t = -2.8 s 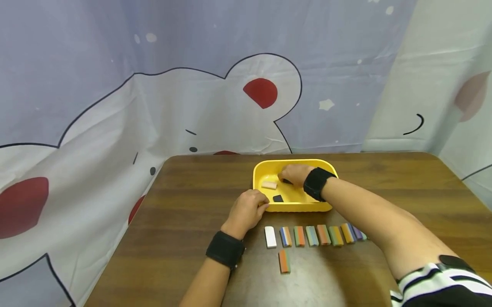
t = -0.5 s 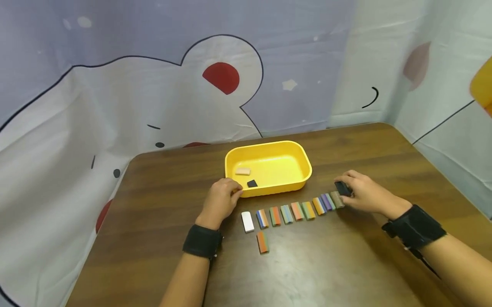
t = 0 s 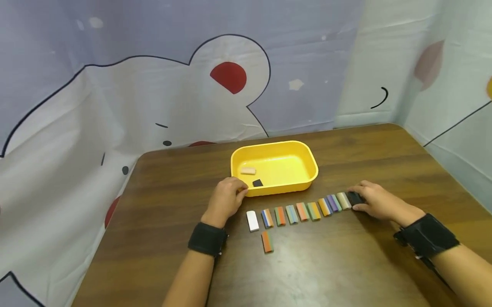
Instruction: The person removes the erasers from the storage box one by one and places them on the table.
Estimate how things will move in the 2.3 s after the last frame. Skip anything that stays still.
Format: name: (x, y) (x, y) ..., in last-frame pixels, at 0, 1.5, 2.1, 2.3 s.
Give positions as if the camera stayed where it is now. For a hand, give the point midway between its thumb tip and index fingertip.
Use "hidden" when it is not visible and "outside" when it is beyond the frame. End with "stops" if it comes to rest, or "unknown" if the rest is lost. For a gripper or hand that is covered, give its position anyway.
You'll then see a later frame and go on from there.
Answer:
right hand: (345, 199) (341, 183) (282, 168) (266, 168)

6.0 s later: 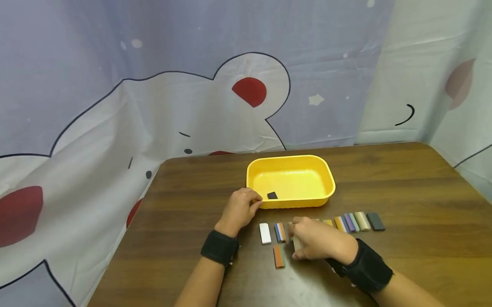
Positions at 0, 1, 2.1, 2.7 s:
right hand: (290, 247) (290, 253) (284, 206) (269, 186)

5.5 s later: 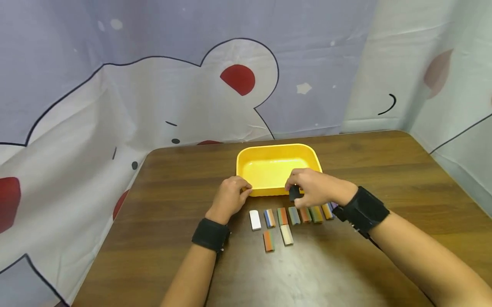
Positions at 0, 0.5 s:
small black eraser: (294, 193) (299, 224)
right hand: (289, 196) (293, 225)

